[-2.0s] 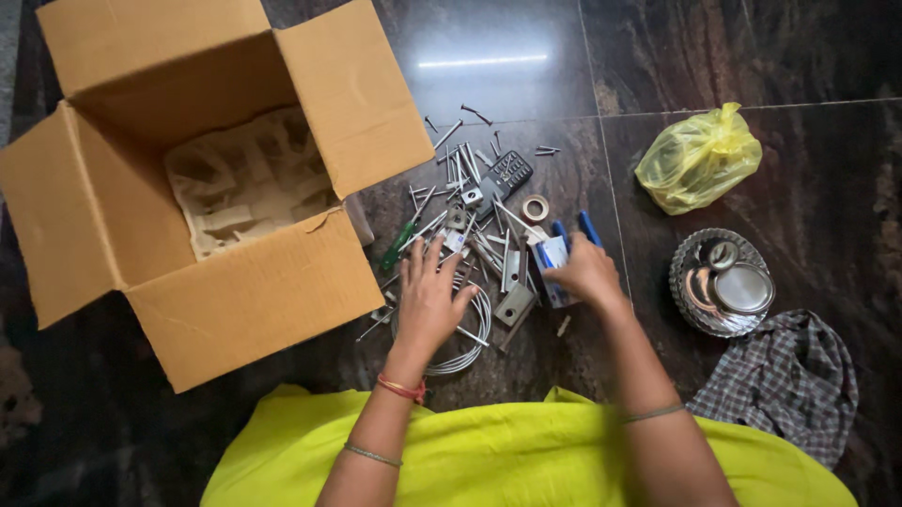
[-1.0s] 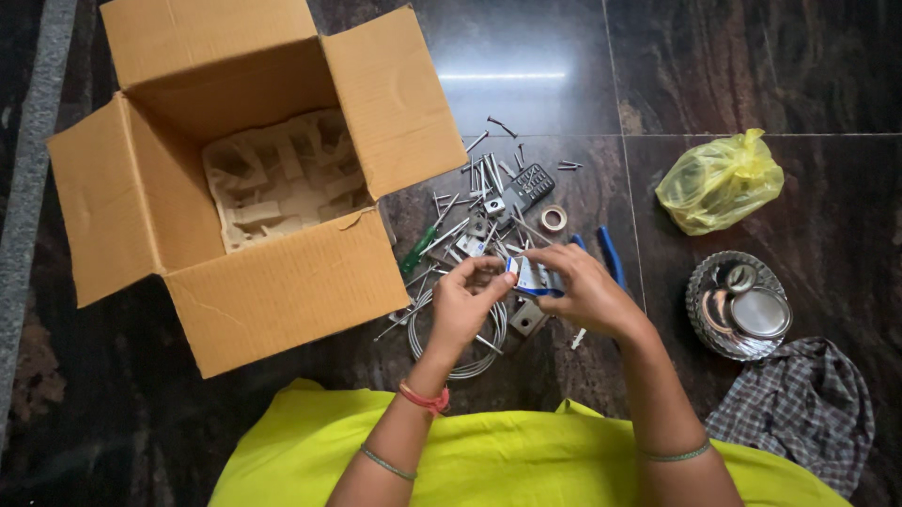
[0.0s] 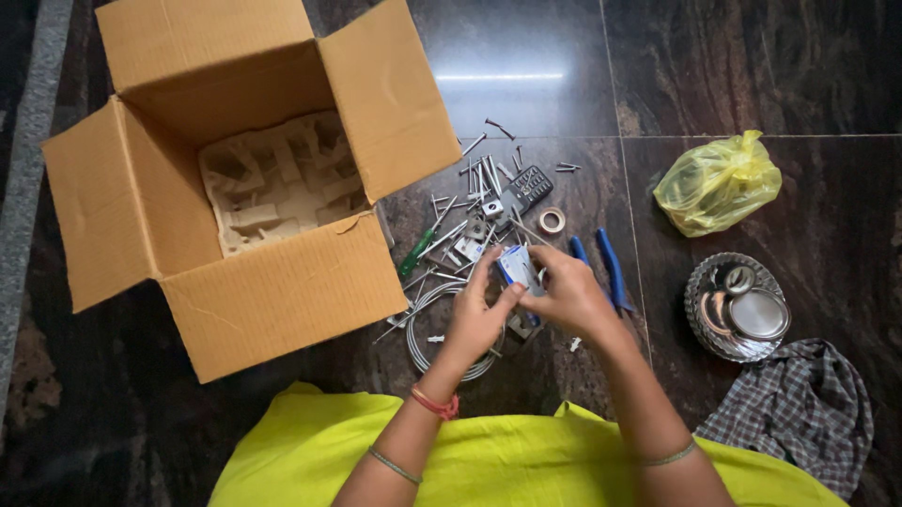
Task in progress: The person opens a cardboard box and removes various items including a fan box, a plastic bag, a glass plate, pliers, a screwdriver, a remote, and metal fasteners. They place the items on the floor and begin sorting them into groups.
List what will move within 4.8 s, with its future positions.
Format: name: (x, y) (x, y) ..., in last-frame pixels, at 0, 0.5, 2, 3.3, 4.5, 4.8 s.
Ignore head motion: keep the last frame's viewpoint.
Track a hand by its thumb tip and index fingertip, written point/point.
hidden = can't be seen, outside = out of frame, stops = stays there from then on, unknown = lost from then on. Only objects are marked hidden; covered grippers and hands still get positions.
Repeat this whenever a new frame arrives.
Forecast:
blue and white packet: (519, 270) (449, 255) (443, 257) (526, 289) (712, 297) (698, 308)
small white packet: (468, 248) (468, 248) (467, 249) (532, 290) (734, 295) (720, 301)
left hand: (517, 287)/(500, 248) (428, 252)/(410, 226) (425, 250)/(408, 223) (512, 290)/(505, 268) (672, 326)/(662, 308) (689, 334)/(676, 310)
right hand: (516, 294)/(527, 247) (511, 271)/(512, 253) (469, 267)/(484, 245) (521, 322)/(543, 273) (723, 323)/(739, 294) (706, 324)/(729, 293)

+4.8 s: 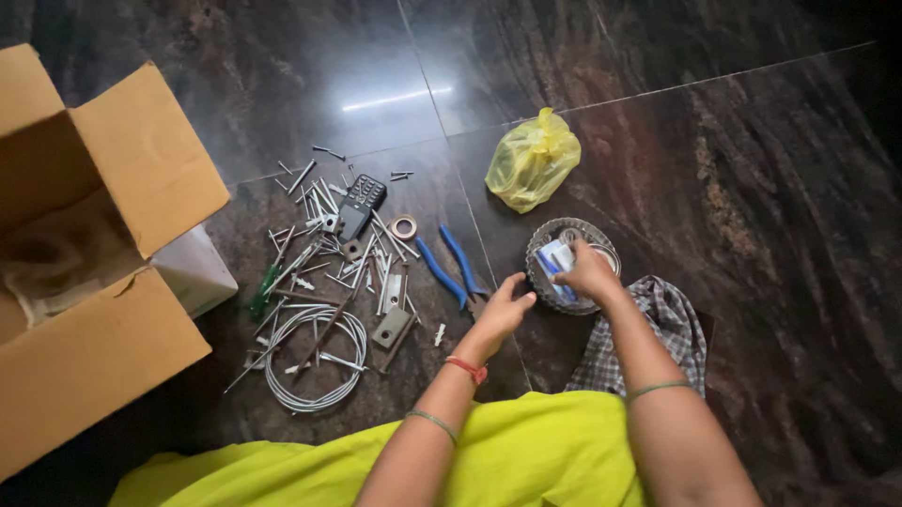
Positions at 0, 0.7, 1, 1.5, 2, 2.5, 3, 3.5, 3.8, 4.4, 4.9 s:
small tape roll: (403, 227) (403, 227) (403, 227) (403, 227) (403, 227) (403, 227) (403, 227) (398, 218) (372, 229) (266, 293) hidden
left hand: (534, 295)/(526, 275) (536, 293)/(529, 271) (484, 301)/(482, 279) (310, 328)/(312, 307) (307, 305)/(308, 286) (314, 305)/(312, 287) (312, 305)/(312, 286) (312, 306)/(312, 287) (314, 305)/(316, 288) (252, 293)/(259, 288) (218, 315)/(230, 309)
right hand: (556, 282)/(572, 249) (567, 279)/(575, 258) (549, 253)/(568, 240) (385, 272)/(389, 253) (349, 296)/(349, 255) (376, 273)/(379, 246) (390, 249)/(385, 229) (391, 254)/(387, 231) (369, 249)/(366, 234) (362, 298)/(363, 270) (381, 293)/(390, 251)

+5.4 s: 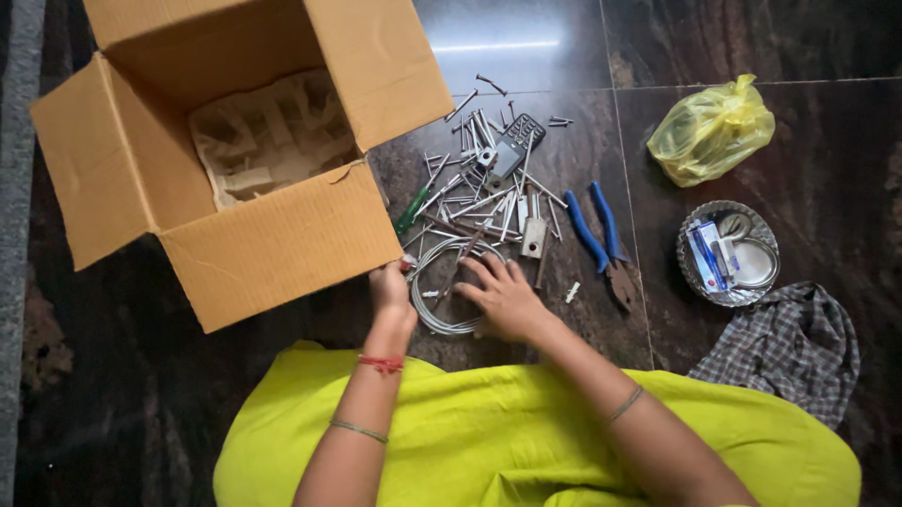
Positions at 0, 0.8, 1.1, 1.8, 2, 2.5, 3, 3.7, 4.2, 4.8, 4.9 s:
small tape roll: hidden (536, 267) (619, 272) (748, 249) (734, 242) (728, 238) (739, 239) stops
blue-handled pliers: (606, 251) (606, 251) (606, 251) (606, 251) (606, 251) (606, 251) (606, 251) (624, 245) (615, 254) (598, 242) (592, 220)
coil of steel wire: (458, 286) (509, 277) stops
left hand: (397, 253)/(401, 253) (527, 261)/(533, 245) (614, 259)/(624, 251) (675, 264)/(679, 264) (679, 266)/(683, 266) (667, 262)/(673, 262) (522, 271)/(534, 272) (550, 266)/(559, 266) (546, 263)/(556, 262) (535, 266)/(542, 260) (535, 265)/(543, 257)
right hand: (482, 337)/(455, 283) (681, 276)/(669, 232) (680, 300)/(676, 248) (746, 255)/(774, 237) (727, 245)/(760, 229) (756, 235)/(765, 220) (646, 249)/(646, 227) (603, 256)/(634, 236) (624, 249)/(610, 229) (618, 256)/(625, 211) (607, 252)/(629, 208)

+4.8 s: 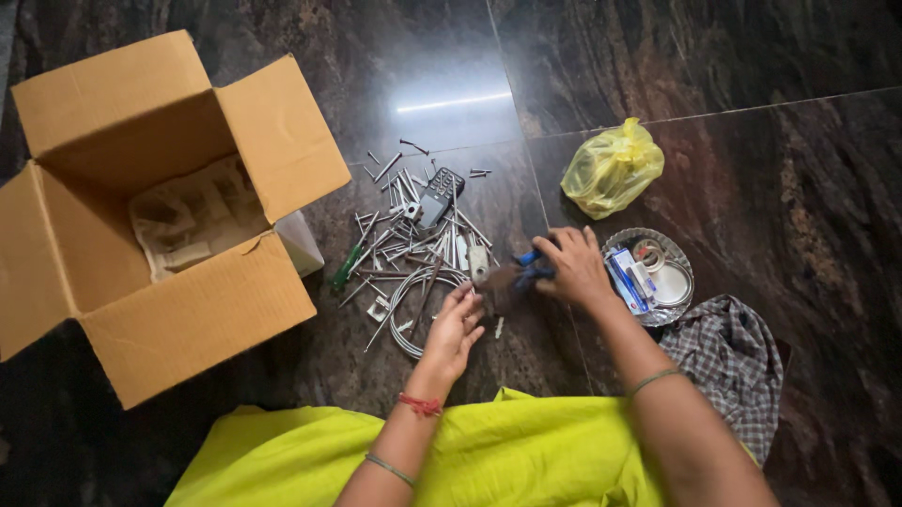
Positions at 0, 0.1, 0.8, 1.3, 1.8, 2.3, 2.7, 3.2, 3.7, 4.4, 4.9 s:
blue-handled pliers: (519, 272) (511, 252) (542, 222) stops
black keypad phone: (438, 197) (438, 197) (438, 197) (438, 197) (438, 197) (438, 197) (438, 197) (424, 208) (435, 213) (468, 232) (589, 261)
left hand: (467, 300)/(476, 294) (467, 299)/(477, 291) (484, 297)/(494, 292) (485, 293)/(496, 290) (450, 305)/(459, 301) (347, 315)/(356, 308) (365, 291)/(338, 273) (390, 284)/(364, 258) (390, 293)/(378, 265) (411, 310)/(398, 279) (534, 312)/(524, 280)
right hand: (538, 283)/(538, 241) (526, 281)/(541, 239) (532, 249)/(565, 240) (545, 223)/(574, 197) (515, 239)/(532, 216) (437, 292)/(442, 270) (438, 230)/(436, 221) (440, 199)/(416, 175) (457, 221)/(433, 187) (475, 258)/(482, 215) (581, 286)/(599, 258)

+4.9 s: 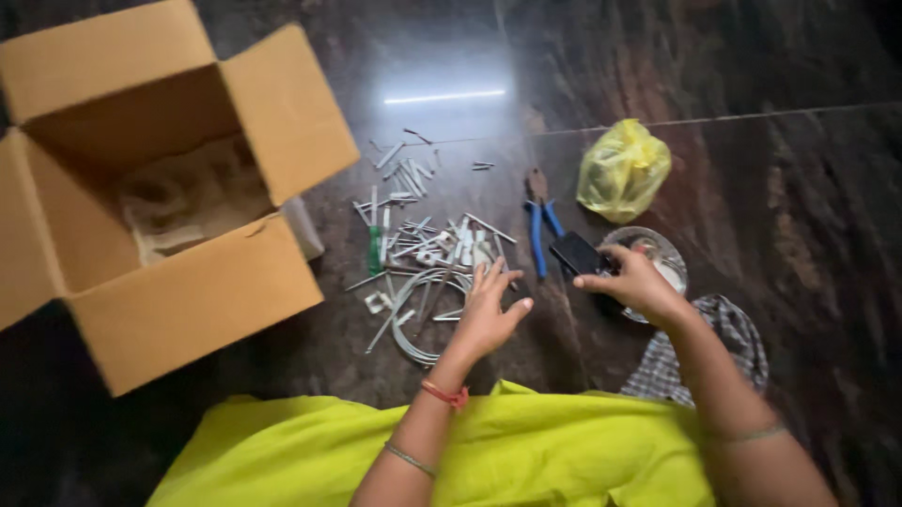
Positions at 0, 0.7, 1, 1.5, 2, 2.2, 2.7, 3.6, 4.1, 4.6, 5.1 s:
black keypad phone: (585, 259) (549, 278) (496, 272) (468, 277) (622, 269) (672, 271) (654, 288) (669, 284) stops
coil of steel wire: (435, 317) (435, 317) (435, 317) (435, 317) (435, 317) (435, 317) (435, 317) (435, 317) (435, 317) (435, 317) (436, 291)
left hand: (529, 308)/(519, 276) (541, 275)/(551, 277) (492, 273)/(497, 267) (468, 275)/(467, 271) (606, 295)/(596, 266) (622, 302)/(615, 279) (619, 305)/(597, 284) (486, 307)/(487, 298) (401, 301)/(405, 291) (416, 355)/(411, 290) (426, 315)/(397, 272)
right hand: (577, 284)/(594, 256) (575, 283)/(562, 268) (555, 289)/(547, 287) (533, 282)/(529, 264) (640, 283)/(634, 257) (672, 287)/(690, 268) (654, 300)/(671, 285) (617, 282)/(624, 242) (508, 293)/(513, 261) (481, 321)/(509, 284) (488, 259)/(499, 251)

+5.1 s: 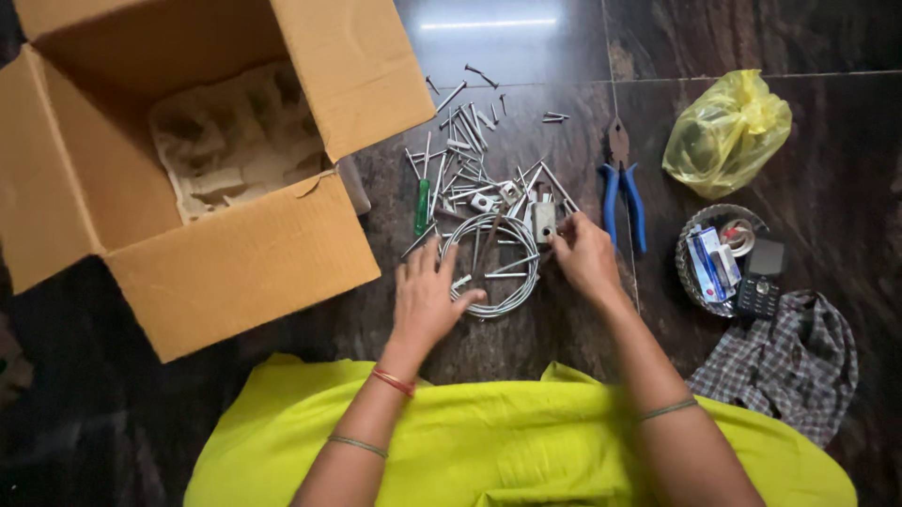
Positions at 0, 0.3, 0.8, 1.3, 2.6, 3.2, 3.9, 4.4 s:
pile of nails and metal fasteners: (489, 201) (477, 189) (472, 194) (478, 201) (493, 207) (476, 215) (494, 221) (494, 221)
green-handled screwdriver: (423, 204) (423, 204) (423, 188) (424, 204) (428, 220) (430, 223) (423, 232) (423, 232)
coil of steel wire: (489, 266) (490, 289) stops
left hand: (479, 295)/(450, 245) (453, 231)/(410, 179) (460, 242)/(428, 184) (456, 236)/(420, 177) (457, 237)/(430, 189) (455, 238)/(433, 205) (443, 280)/(414, 246) (471, 284)/(446, 250)
right hand: (552, 237)/(565, 228) (508, 192)/(511, 173) (447, 87)/(468, 59) (444, 165)/(444, 150) (550, 124)/(547, 100) (475, 228)/(487, 200) (556, 246)/(559, 219) (606, 229)/(618, 194)

